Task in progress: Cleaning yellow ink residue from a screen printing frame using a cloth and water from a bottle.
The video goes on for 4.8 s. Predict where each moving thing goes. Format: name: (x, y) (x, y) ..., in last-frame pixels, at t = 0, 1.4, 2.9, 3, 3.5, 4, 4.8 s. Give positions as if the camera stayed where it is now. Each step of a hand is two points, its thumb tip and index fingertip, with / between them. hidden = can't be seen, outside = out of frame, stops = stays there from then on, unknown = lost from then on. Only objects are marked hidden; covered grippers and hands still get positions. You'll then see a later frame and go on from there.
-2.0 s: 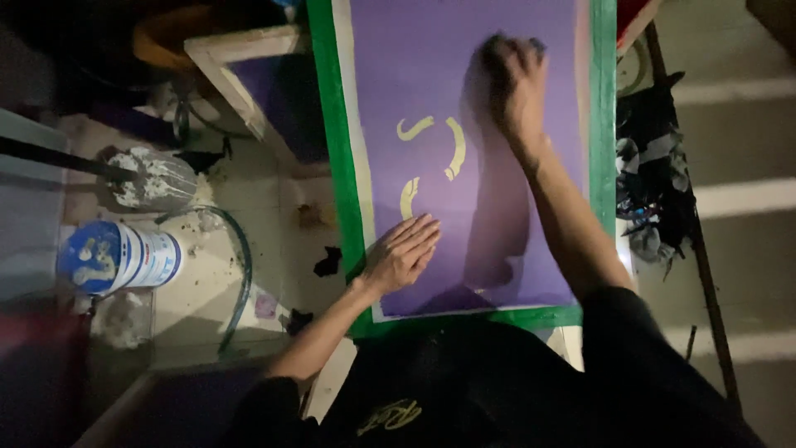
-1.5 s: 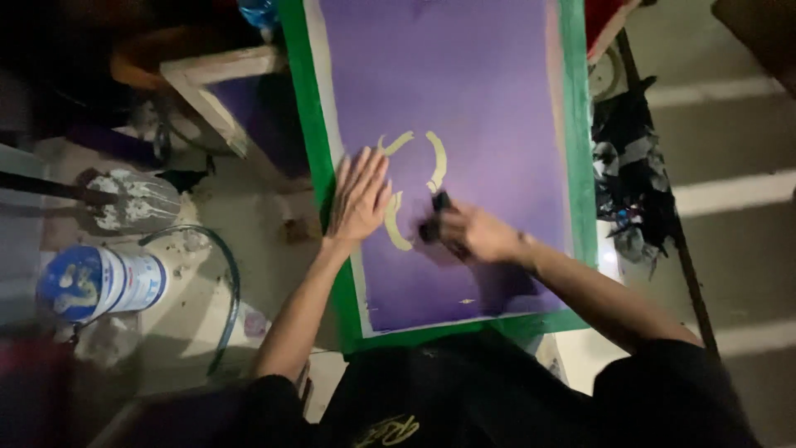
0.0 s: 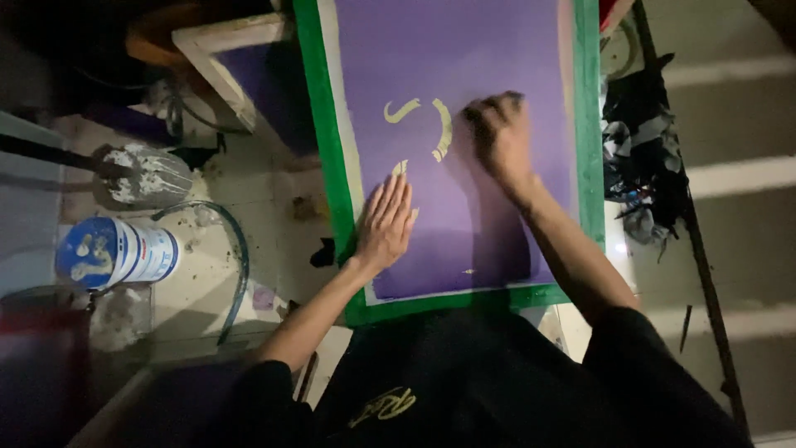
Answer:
right hand: (476, 128)/(469, 118) (505, 231)/(506, 211) (479, 284)/(489, 269) (480, 286)/(485, 270) (475, 294)/(472, 281) (473, 289)/(476, 283) (463, 291)/(472, 291)

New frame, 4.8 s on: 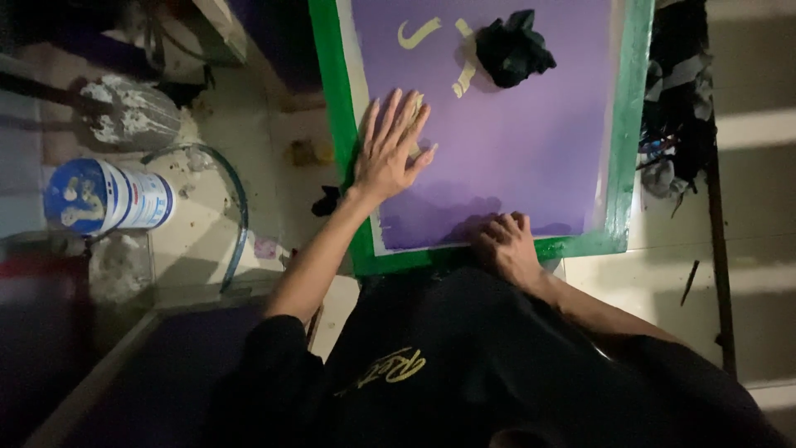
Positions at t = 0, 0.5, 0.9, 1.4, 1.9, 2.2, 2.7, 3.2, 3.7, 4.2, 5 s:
left hand: (435, 150)/(429, 107) (435, 152)/(429, 108) (436, 151)/(429, 107) (434, 150)/(430, 108) (435, 149)/(430, 106) (435, 149)/(427, 112) (443, 184)/(433, 150) (442, 186)/(434, 153) (444, 186)/(431, 151) (444, 153)/(429, 114) (442, 155)/(427, 116)
right hand: (472, 241)/(481, 241) (477, 232)/(482, 237) (484, 238)/(486, 242) (480, 237)/(482, 243) (486, 236)/(485, 231) (484, 239)/(484, 228) (478, 241)/(479, 237) (482, 242)/(485, 227) (491, 235)/(496, 233) (482, 235)/(489, 233) (497, 232)/(497, 233)

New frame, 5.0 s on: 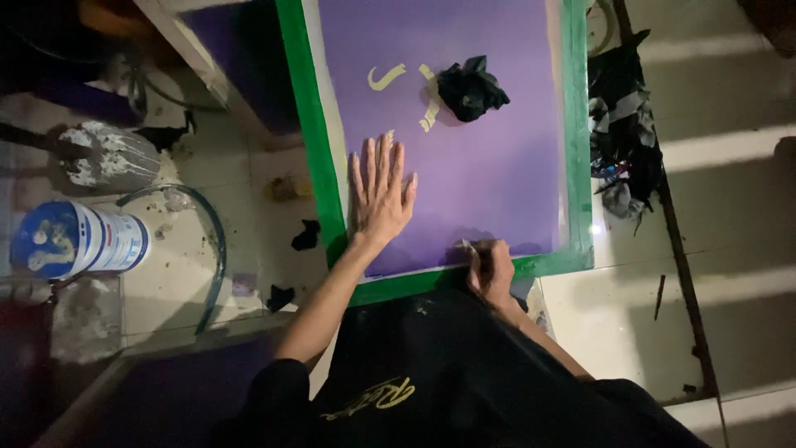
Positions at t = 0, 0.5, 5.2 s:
black cloth: (470, 90) (470, 90) (484, 240)
small piece of clear tape: (466, 245) (513, 241) (351, 108)
left hand: (417, 179)/(401, 144) (418, 180)/(403, 145) (348, 114)/(342, 140)
right hand: (473, 250)/(474, 251) (513, 242)/(508, 244) (477, 258)/(473, 245)

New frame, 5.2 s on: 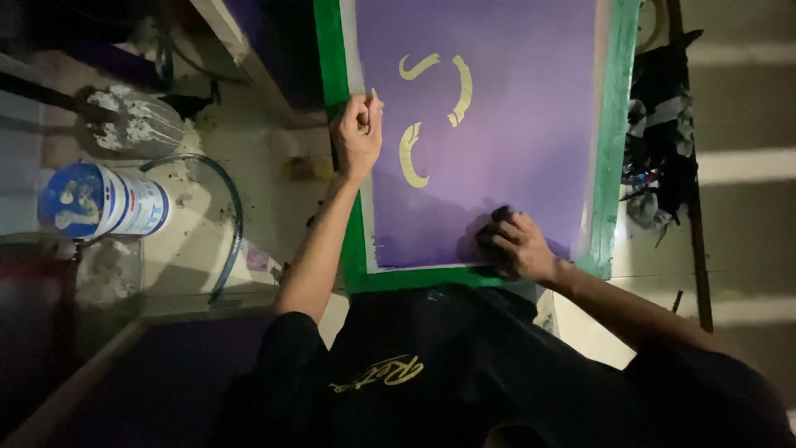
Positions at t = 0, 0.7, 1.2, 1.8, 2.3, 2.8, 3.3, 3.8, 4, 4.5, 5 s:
black cloth: (498, 239) (426, 126) (418, 139) (479, 74) (481, 85) (435, 68) (422, 65) (422, 58) (425, 46) (407, 154) (410, 160)
small piece of clear tape: (374, 93) (367, 94) (323, 100) (338, 54) (380, 64) (360, 63) (246, 95) (260, 144) hidden hidden hidden
left hand: (371, 99)/(363, 126) (361, 100)/(368, 94) (321, 100)/(345, 125) (339, 67)/(332, 43) (385, 68)/(378, 72) (358, 73)/(361, 76) (247, 101)/(233, 91) (258, 140)/(269, 146) (267, 154)/(261, 154) (291, 105)/(292, 107) (364, 78)/(358, 45)
right hand: (489, 257)/(486, 243) (419, 136)/(411, 132) (403, 162)/(405, 153) (460, 83)/(459, 80) (465, 88)/(464, 94) (425, 62)/(430, 65) (412, 70)/(415, 71) (410, 63)/(414, 63) (402, 65)/(409, 65) (393, 163)/(393, 154) (401, 175)/(396, 166)

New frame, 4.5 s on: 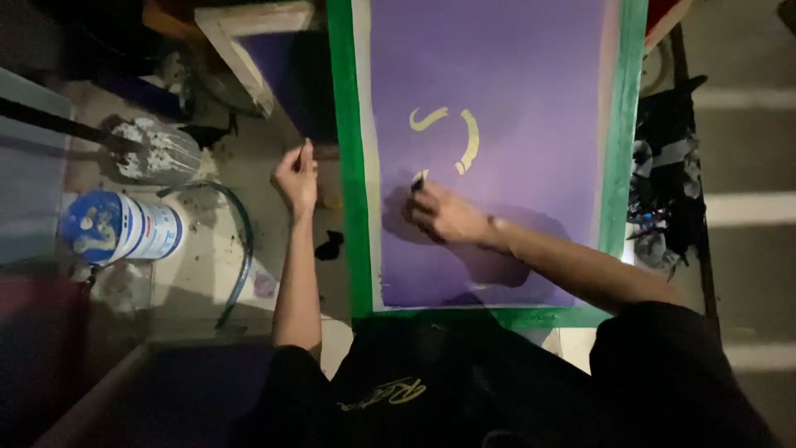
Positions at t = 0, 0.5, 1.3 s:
black cloth: (418, 199) (421, 205) (525, 49)
left hand: (309, 148)/(309, 150) (379, 130)/(375, 101) (420, 130)/(424, 105)
right hand: (404, 208)/(404, 198) (411, 219)/(407, 210) (524, 57)/(524, 32)

